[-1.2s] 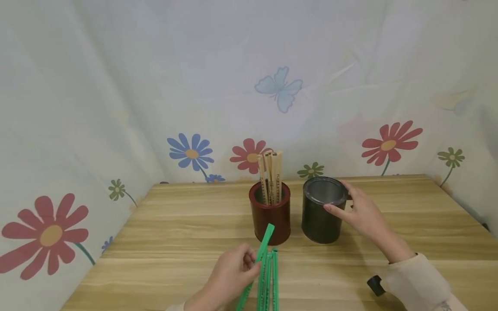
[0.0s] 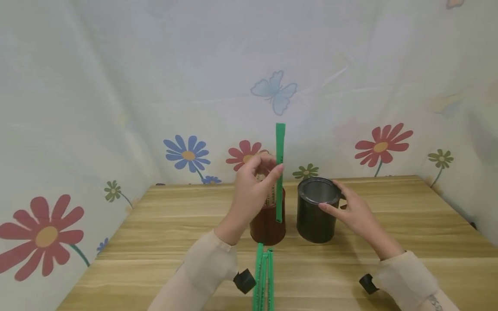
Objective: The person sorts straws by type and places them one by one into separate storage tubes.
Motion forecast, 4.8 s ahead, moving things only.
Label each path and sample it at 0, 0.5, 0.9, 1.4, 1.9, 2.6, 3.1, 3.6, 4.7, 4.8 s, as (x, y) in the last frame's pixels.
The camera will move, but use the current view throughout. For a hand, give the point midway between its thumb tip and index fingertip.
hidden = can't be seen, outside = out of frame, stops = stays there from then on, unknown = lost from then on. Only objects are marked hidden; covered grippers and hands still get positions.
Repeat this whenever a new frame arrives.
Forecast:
green wrapped straw: (280, 173) (306, 155) (311, 173) (314, 181) (320, 192) (322, 196) stops
left hand: (276, 166) (301, 154) (306, 171) (308, 186) (311, 197) (306, 197) (290, 211) (278, 231) (255, 263) (255, 265)

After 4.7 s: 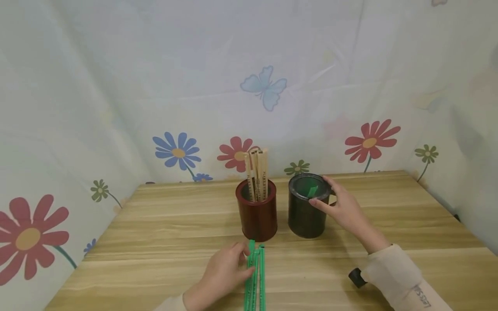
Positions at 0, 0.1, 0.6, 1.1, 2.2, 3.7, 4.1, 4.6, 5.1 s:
green wrapped straw: (250, 275) (250, 275) (249, 274) (244, 269) (242, 258) (267, 176) (275, 157) (294, 169) (298, 174)
left hand: (247, 260) (246, 262) (244, 268) (242, 269) (239, 259) (261, 174) (269, 158) (287, 167) (292, 176)

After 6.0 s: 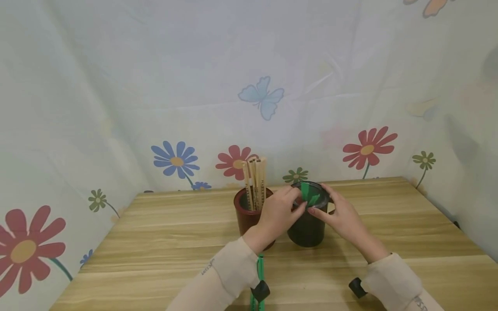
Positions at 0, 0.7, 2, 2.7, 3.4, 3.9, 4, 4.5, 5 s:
green wrapped straw: (254, 300) (254, 300) (254, 300) (254, 300) (251, 282) (248, 281) (246, 281) (244, 279) (242, 279)
left hand: (297, 202) (292, 197) (253, 240) (247, 265) (251, 282) (247, 279) (247, 279) (245, 277) (242, 276)

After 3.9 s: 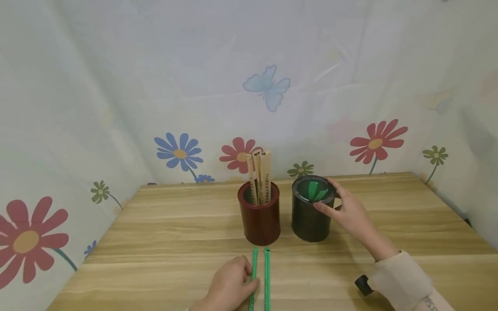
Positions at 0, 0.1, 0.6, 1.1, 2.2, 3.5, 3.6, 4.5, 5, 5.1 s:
green wrapped straw: (254, 279) (253, 279) (250, 277) (247, 278) (246, 258) (273, 172) (277, 170) (305, 185) (312, 190) (313, 190)
left hand: (251, 274) (250, 274) (249, 272) (246, 271) (242, 243) (265, 172) (269, 168) (297, 185) (303, 191) (304, 192)

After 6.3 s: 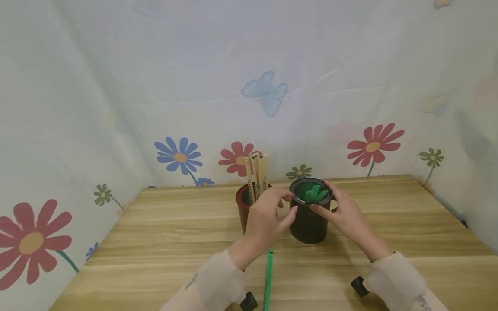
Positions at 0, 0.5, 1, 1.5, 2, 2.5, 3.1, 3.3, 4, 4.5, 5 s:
green wrapped straw: (268, 281) (268, 281) (268, 281) (268, 281) (268, 282) (268, 283) (268, 283) (267, 283) (269, 278) (266, 270) (267, 254)
left hand: (288, 200) (267, 224) (260, 242) (260, 267) (264, 281) (264, 279) (264, 276) (264, 276) (264, 271) (262, 256) (261, 232)

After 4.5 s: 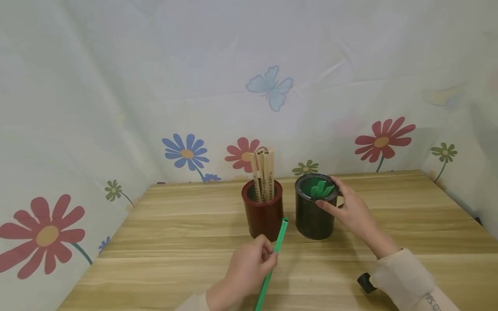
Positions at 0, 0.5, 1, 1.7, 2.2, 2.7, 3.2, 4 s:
green wrapped straw: (271, 265) (272, 249) (275, 203) (275, 159) (297, 169) (303, 180) (310, 187) (312, 192)
left hand: (268, 251) (266, 228) (264, 190) (265, 157) (287, 165) (295, 180) (302, 188) (303, 194)

